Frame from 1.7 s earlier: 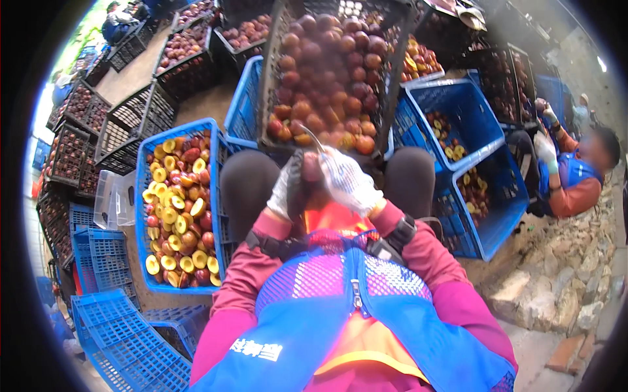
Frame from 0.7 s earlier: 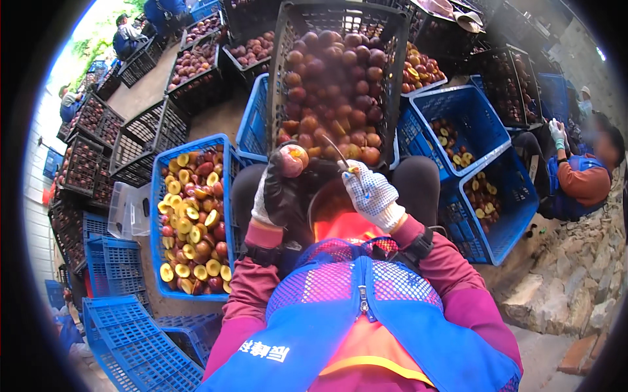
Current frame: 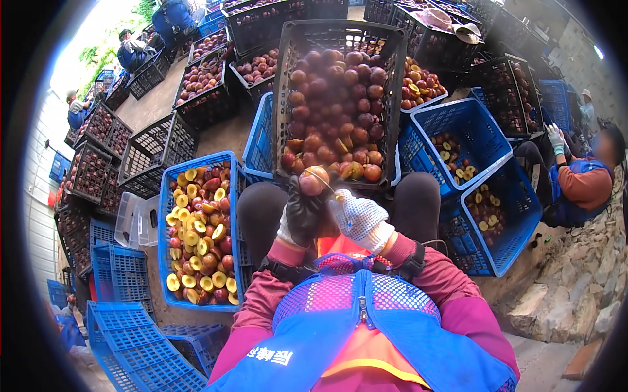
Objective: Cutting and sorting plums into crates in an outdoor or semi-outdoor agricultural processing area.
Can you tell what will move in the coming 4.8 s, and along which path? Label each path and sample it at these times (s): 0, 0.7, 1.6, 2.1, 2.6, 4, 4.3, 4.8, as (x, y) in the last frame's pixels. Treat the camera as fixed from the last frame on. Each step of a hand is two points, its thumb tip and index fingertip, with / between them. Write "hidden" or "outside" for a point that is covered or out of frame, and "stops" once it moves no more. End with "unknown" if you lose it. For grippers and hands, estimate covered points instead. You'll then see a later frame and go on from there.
curved paring knife: (333, 192) (337, 191) (339, 189) (338, 189) (334, 193) (323, 196) (388, 137) (340, 183)
orange-red plum: (313, 180) (328, 182) (327, 182) (326, 181) (328, 183) (311, 182) (321, 180) (333, 188)
left hand: (302, 182)/(318, 172) (327, 183)/(333, 175) (332, 184)/(329, 178) (334, 188)/(328, 177) (325, 180)/(325, 178) (303, 181)/(308, 182) (313, 179)/(319, 178) (312, 181)/(329, 185)
right hand: (334, 207)/(338, 200) (336, 205)/(343, 206) (338, 207)/(342, 206) (343, 207)/(345, 205) (331, 206)/(336, 204) (333, 210)/(333, 203) (359, 165)/(358, 150) (321, 195)/(333, 189)

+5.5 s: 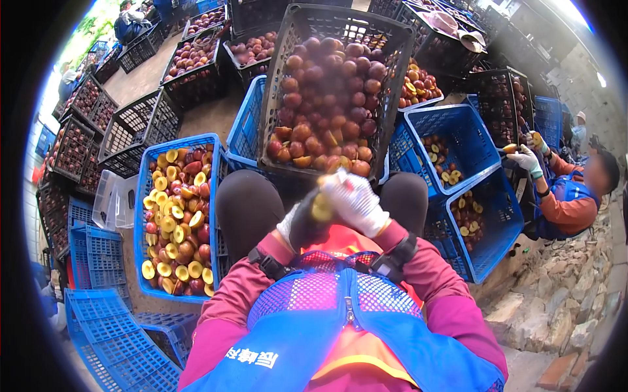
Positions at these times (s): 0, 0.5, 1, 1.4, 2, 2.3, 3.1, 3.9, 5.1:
curved paring knife: (352, 143) (368, 116) (419, 144) (431, 144) (420, 140) (391, 138) (312, 163) (314, 172) (327, 186)
orange-red plum: (323, 201) (219, 176) hidden hidden hidden hidden hidden hidden hidden
red plum: hidden hidden hidden hidden hidden (342, 136) (301, 182) (307, 187) (308, 173)
left hand: (321, 190)/(333, 207) (208, 173)/(225, 177) (317, 125)/(312, 113) (365, 153)/(361, 144) (385, 142)/(380, 139) (331, 127)/(344, 128) (313, 193)/(300, 164) (319, 202)/(310, 173) (321, 187)/(315, 163)
right hand: (328, 186)/(329, 187) (365, 126)/(360, 142) (420, 141)/(404, 146) (431, 148)/(418, 151) (420, 147)/(411, 147) (394, 151)/(384, 144) (316, 184)/(313, 172) (313, 187)/(316, 182) (331, 203)/(335, 200)

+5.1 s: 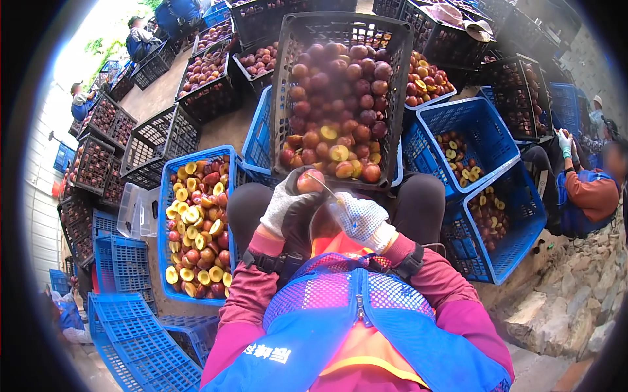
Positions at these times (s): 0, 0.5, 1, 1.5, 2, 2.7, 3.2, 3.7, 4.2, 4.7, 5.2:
curved paring knife: (331, 193) (328, 194) (322, 197) (343, 170) (359, 153) (377, 133) (392, 177) (405, 180) (378, 141) (313, 169) (324, 178)
red plum: (310, 182) (312, 179) (309, 180) (325, 190) (327, 194) (238, 184) hidden hidden hidden hidden hidden
red plum: hidden hidden hidden hidden hidden hidden hidden hidden (322, 152) (303, 190) (310, 193)
left hand: (322, 195)/(316, 172) (308, 177)/(314, 171) (293, 173)/(306, 189) (319, 181)/(326, 175) (334, 208)/(332, 199) (225, 182)/(243, 187) (351, 124)/(346, 109) (374, 139)/(370, 121) (310, 147)/(323, 143) (282, 177)/(314, 175) (314, 187)/(316, 184)
right hand: (335, 210)/(339, 206) (332, 212)/(338, 211) (331, 212)/(337, 205) (327, 189)/(329, 182) (313, 194)/(331, 192) (363, 147)/(362, 140) (391, 182)/(384, 181) (402, 190)/(399, 181) (381, 166)/(371, 154) (314, 186)/(315, 169) (323, 196)/(326, 191)

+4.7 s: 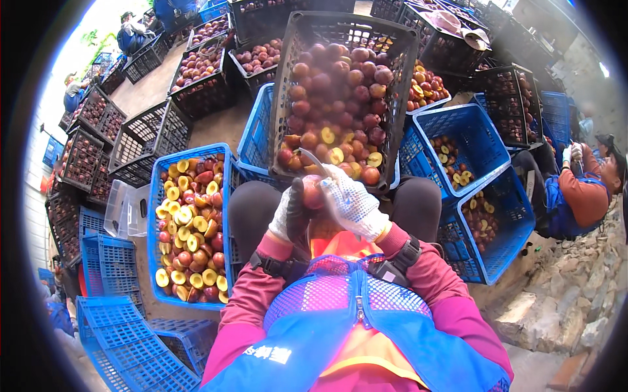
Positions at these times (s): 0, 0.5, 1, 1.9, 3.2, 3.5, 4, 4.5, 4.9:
curved paring knife: (323, 171) (329, 180) (332, 182) (339, 202) (342, 218) (384, 163) (325, 182) (324, 196) (345, 177)
red plum: (312, 192) (316, 195) (316, 193) (330, 191) (312, 193) (317, 190) (323, 193) (323, 198) (317, 209)
left hand: (292, 178)/(323, 177) (321, 189)/(321, 186) (331, 195)/(308, 180) (310, 192)/(331, 181) (294, 179)/(313, 200) (302, 180)/(314, 183) (307, 182)/(321, 189) (330, 200)/(341, 201) (338, 230)/(342, 205)
right hand: (324, 188)/(324, 170) (328, 198)/(331, 193) (344, 199)/(345, 189) (339, 216)/(347, 214) (346, 224)/(350, 208) (361, 185)/(358, 175) (317, 193)/(326, 192) (311, 207)/(329, 201) (314, 216)/(330, 205)

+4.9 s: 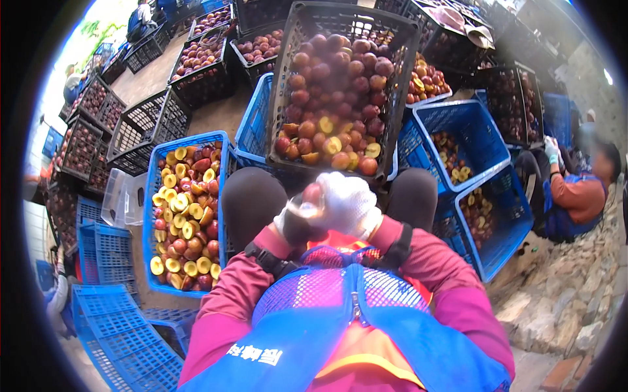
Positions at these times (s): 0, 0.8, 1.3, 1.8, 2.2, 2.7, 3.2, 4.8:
curved paring knife: (341, 165) (381, 130) (343, 168) (316, 172) (328, 9) (343, 103) (354, 188) (344, 184)
red plum: (312, 196) (179, 202) hidden hidden hidden hidden hidden hidden
left hand: (333, 218)/(338, 192) (173, 191)/(176, 186) (186, 178)/(165, 176) (181, 171)/(164, 166) (200, 190)/(180, 180) (205, 209)/(193, 200) (207, 248)/(191, 240) (209, 251)/(195, 245)
right hand: (309, 202)/(325, 192) (370, 140)/(367, 146) (332, 177)/(332, 181) (304, 181)/(307, 185) (310, 14)/(312, 16) (361, 100)/(352, 112) (355, 197)/(348, 202) (346, 188)/(340, 193)

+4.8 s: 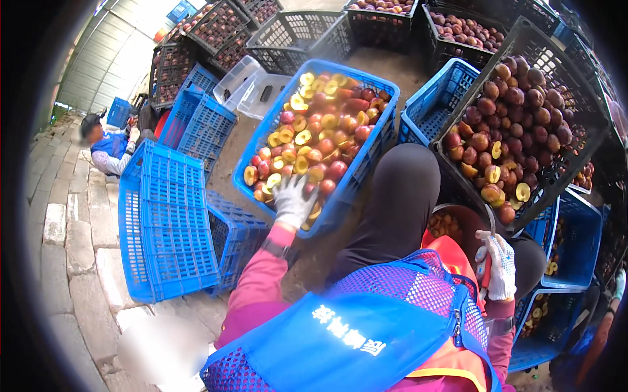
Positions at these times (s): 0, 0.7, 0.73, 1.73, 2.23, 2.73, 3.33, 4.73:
curved paring knife: (492, 233) (498, 229) (498, 228) (511, 227) (520, 242) (561, 217) (517, 222) (497, 232)
purple plum: hidden hidden hidden hidden (533, 139) (534, 190) (490, 226) (485, 208)
left hand: (318, 192)/(307, 178) (342, 172)/(329, 148) (349, 161)/(334, 136) (490, 99)/(484, 87) (532, 163)/(530, 135) (534, 178)/(539, 181) (488, 219)/(501, 214) (475, 203)/(488, 201)
right hand: (492, 239)/(482, 237) (498, 234)/(489, 232) (497, 232)/(488, 231) (509, 237)/(500, 237) (516, 254)/(511, 245) (546, 242)/(546, 226) (511, 241)/(505, 225) (486, 249)/(495, 239)

